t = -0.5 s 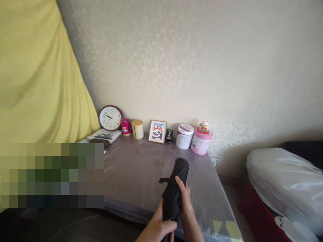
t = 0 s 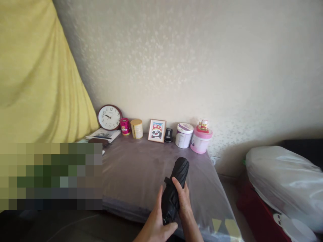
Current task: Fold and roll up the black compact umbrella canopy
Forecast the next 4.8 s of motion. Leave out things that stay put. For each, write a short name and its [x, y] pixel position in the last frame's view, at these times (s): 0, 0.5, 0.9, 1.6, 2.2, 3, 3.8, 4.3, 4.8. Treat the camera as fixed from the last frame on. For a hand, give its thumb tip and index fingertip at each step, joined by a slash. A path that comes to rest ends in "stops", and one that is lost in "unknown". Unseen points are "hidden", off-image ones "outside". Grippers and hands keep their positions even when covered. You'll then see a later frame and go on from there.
black compact umbrella: [175, 190] [173, 187] [171, 186] [171, 185] [170, 184] [170, 185] stops
left hand: [173, 222]/[162, 187] [166, 208]/[165, 182] [165, 208]/[166, 184] [164, 207]/[169, 186] [164, 207]/[169, 187] [163, 208]/[167, 187] [158, 218]/[161, 189] [154, 218]/[162, 190] [156, 215]/[160, 189]
right hand: [174, 178]/[175, 177] [173, 180]/[179, 176] [173, 182]/[175, 175] [178, 186]/[178, 185] [172, 180]/[172, 181] [170, 180]/[168, 180] [187, 181]/[185, 181] [169, 181]/[164, 175] [194, 184]/[191, 180]

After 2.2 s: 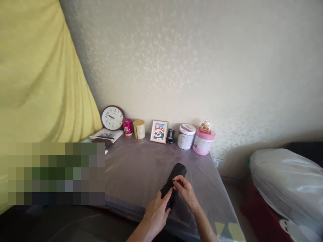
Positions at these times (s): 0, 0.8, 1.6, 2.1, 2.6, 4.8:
black compact umbrella: [172, 186] [172, 187] [172, 188] [171, 188] [172, 188] [187, 186]
left hand: [166, 209]/[171, 189] [165, 209]/[169, 188] [160, 219]/[163, 190] [156, 219]/[164, 191] [158, 216]/[162, 190] [173, 204]/[168, 200]
right hand: [174, 181]/[174, 182] [172, 181]/[170, 181] [189, 183]/[187, 182] [171, 182]/[166, 176] [196, 186]/[194, 182] unknown

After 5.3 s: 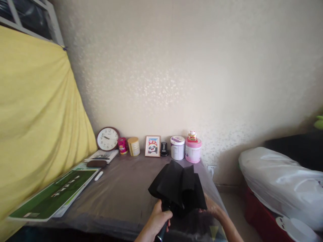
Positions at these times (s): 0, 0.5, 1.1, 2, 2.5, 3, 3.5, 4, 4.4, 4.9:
black compact umbrella: [176, 190] [184, 198] [189, 200] [188, 201] [187, 200] [185, 200] [184, 198] [184, 199] [186, 199] [183, 197]
left hand: [172, 212]/[171, 204] [165, 222]/[170, 200] [173, 224]/[173, 201] [171, 232]/[176, 201] [170, 232]/[177, 208] [173, 224]/[173, 205] [172, 236]/[179, 201] [173, 233]/[177, 199] [172, 228]/[176, 198] [174, 233]/[176, 198]
right hand: [199, 203]/[199, 205] [211, 197]/[208, 197] [205, 192]/[202, 190] [193, 183]/[194, 185] [179, 180]/[179, 178] [176, 184]/[172, 183] [176, 182]/[173, 183] [187, 171]/[185, 171] [208, 189]/[208, 191] [193, 184]/[192, 184]

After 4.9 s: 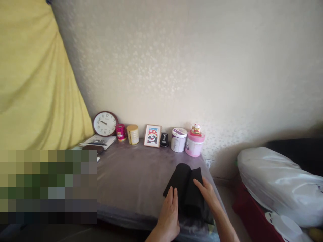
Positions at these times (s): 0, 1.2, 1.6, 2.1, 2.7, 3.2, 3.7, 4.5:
left hand: [171, 223]/[175, 190] [176, 218]/[178, 193] [173, 217]/[177, 193] [172, 217]/[174, 190] [173, 215]/[174, 190] [170, 217]/[174, 189] [171, 220]/[173, 190] [171, 215]/[173, 195]
right hand: [195, 179]/[193, 179] [172, 178]/[168, 180] [173, 181]/[169, 182] [177, 168]/[174, 168] [203, 176]/[201, 176] [202, 186]/[201, 189] [184, 170]/[183, 169] [174, 173]/[174, 170]

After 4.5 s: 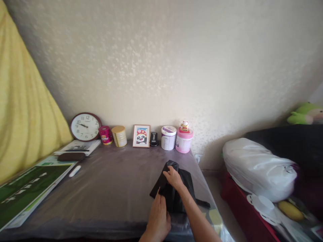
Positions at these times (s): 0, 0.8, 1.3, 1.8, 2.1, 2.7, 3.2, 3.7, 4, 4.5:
left hand: [164, 215]/[165, 194] [168, 210]/[170, 190] [166, 212]/[169, 188] unknown
right hand: [165, 172]/[165, 169] [164, 180]/[158, 180] [167, 171]/[163, 170] [179, 165]/[178, 163] [192, 175]/[191, 174] [189, 174]/[189, 175] [177, 166]/[176, 169] [167, 168]/[168, 165] [165, 169]/[165, 166] [163, 174]/[159, 175]

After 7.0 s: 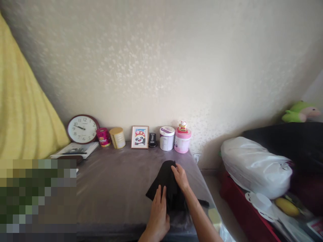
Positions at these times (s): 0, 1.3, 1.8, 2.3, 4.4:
left hand: [162, 218]/[164, 188] [166, 214]/[168, 189] [159, 218]/[164, 189] [158, 217]/[160, 188] [162, 209]/[158, 187]
right hand: [172, 166]/[171, 165] [160, 173]/[157, 175] [163, 172]/[158, 172] [174, 168]/[170, 165] unknown

